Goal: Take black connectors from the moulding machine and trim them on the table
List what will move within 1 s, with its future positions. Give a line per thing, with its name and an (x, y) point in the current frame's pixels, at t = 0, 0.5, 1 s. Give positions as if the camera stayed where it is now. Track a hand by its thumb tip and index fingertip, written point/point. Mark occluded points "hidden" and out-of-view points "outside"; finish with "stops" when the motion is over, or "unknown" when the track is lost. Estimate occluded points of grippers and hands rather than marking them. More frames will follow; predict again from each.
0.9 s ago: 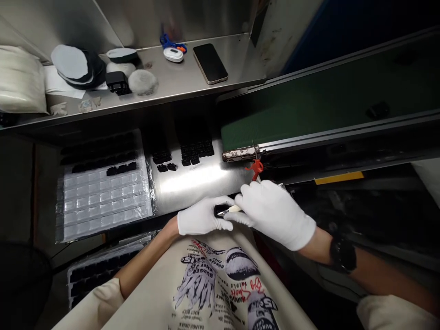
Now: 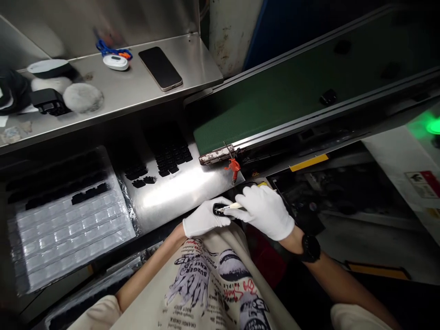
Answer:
black plastic connector: (219, 209) (185, 191) (188, 192)
left hand: (234, 224)/(234, 209) (192, 183)/(192, 188) (200, 210)/(206, 191)

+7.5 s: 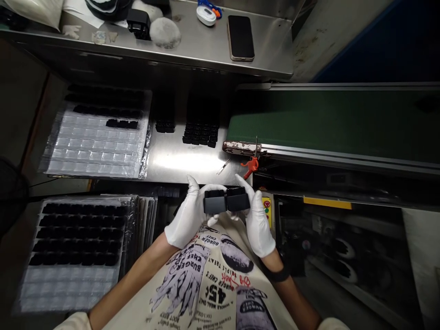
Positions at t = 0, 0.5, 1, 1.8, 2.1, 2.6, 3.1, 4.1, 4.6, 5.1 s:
black plastic connector: hidden (212, 205) (209, 207) (214, 208) (215, 203) (207, 206) (205, 196) (210, 205) (211, 207) (212, 196)
black plastic connector: (237, 199) (251, 200) (250, 213) (240, 213) (242, 207) (245, 206) (251, 198) (271, 193) (254, 210) (229, 194)
right hand: (258, 191)/(237, 176) (257, 189)/(245, 194) (254, 185)/(242, 206) (257, 186)/(232, 205) (251, 186)/(237, 203) (252, 193)/(238, 191) (238, 198)/(239, 187) (250, 190)/(254, 177) (253, 185)/(245, 201) (233, 177)/(225, 182)

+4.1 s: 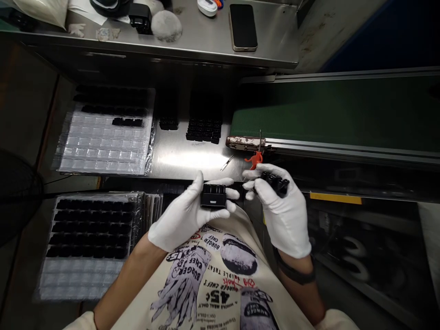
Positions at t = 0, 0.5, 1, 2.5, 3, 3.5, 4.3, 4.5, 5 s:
orange air blow gun: (256, 159) (256, 159) (256, 159) (207, 192) (203, 193) (196, 198) stops
black plastic connector: (213, 195) (214, 197) (216, 189) (187, 179) (190, 183) (183, 194) (181, 195) (181, 196) (177, 201)
black plastic connector: (276, 183) (258, 202) (233, 188) (208, 163) stops
left hand: (205, 170)/(235, 180) (209, 173)/(237, 184) (211, 171)/(227, 177) (187, 175)/(187, 178) (186, 178)/(186, 181) (180, 191)/(182, 193) (181, 192)/(181, 194) (180, 193)/(180, 194) (177, 197)/(179, 201)
right hand: (254, 179)/(257, 167) (257, 176)/(248, 192) (237, 170)/(229, 176) (214, 199)/(216, 200) (207, 201)/(212, 201) (203, 205)/(208, 203) stops

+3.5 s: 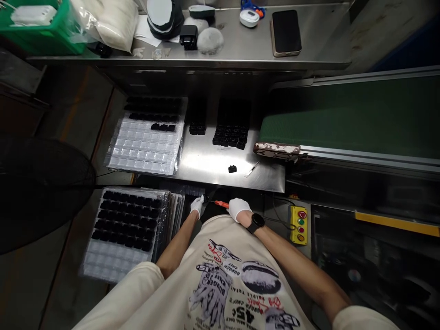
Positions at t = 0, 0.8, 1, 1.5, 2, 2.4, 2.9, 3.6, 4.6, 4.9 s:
orange air blow gun: (221, 204) (223, 200) (224, 202) (225, 201) (223, 205) (224, 204) (226, 203) (226, 203) (228, 201) (236, 205)
black plastic connector: (206, 197) (204, 199) (203, 199) (200, 204) (197, 205) (200, 205) (200, 207) (203, 207) (199, 201) (204, 194)
left hand: (203, 194)/(204, 196) (204, 195)/(203, 197) (203, 196)/(202, 197) (200, 200)/(201, 204) (197, 200)/(199, 204) (199, 201)/(201, 203) (198, 202)/(200, 204) (202, 201)/(203, 204) (197, 196)/(200, 200) (203, 191)/(202, 195)
right hand: (226, 211)/(231, 210) (226, 210)/(231, 207) (226, 211)/(231, 207) (226, 209)/(231, 207) (225, 212)/(229, 209) (225, 211)/(230, 209) (227, 211)/(232, 209) (228, 209)/(232, 208) (230, 209)/(232, 207) (235, 212)/(239, 210)

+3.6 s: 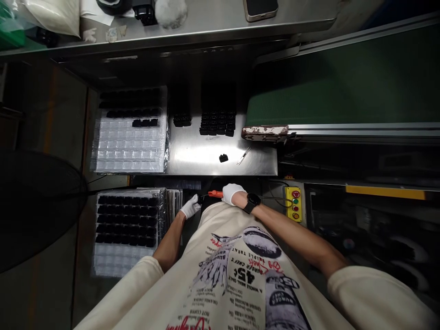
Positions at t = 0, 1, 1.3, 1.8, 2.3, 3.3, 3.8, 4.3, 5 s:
orange air blow gun: (215, 194) (216, 192) (222, 195) (283, 148) (276, 153) stops
black plastic connector: (199, 199) (195, 194) (197, 187) (186, 189) (174, 206) (175, 209) (176, 211) (215, 195) (258, 213)
left hand: (197, 194)/(198, 196) (192, 189)/(195, 192) (197, 184)/(196, 188) (201, 175)/(198, 190) (193, 184)/(194, 201) unknown
right hand: (221, 199)/(226, 197) (223, 198)/(226, 196) (229, 200)/(233, 198) (277, 154)/(275, 160) unknown

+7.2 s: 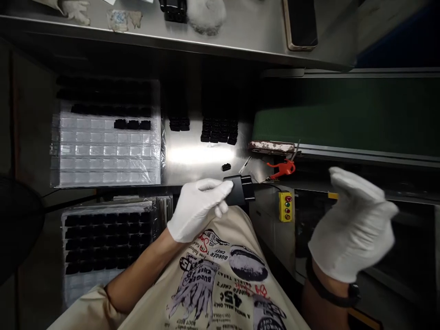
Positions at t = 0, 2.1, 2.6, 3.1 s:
orange air blow gun: (283, 170) (286, 167) (264, 197) (244, 225)
black plastic connector: (240, 190) (106, 126) stops
black plastic connector: (226, 167) (224, 189) (217, 199) (211, 206)
left hand: (234, 183)/(231, 192) (231, 193)/(225, 193) unknown
right hand: (377, 211)/(332, 169) (275, 171)/(280, 166) unknown

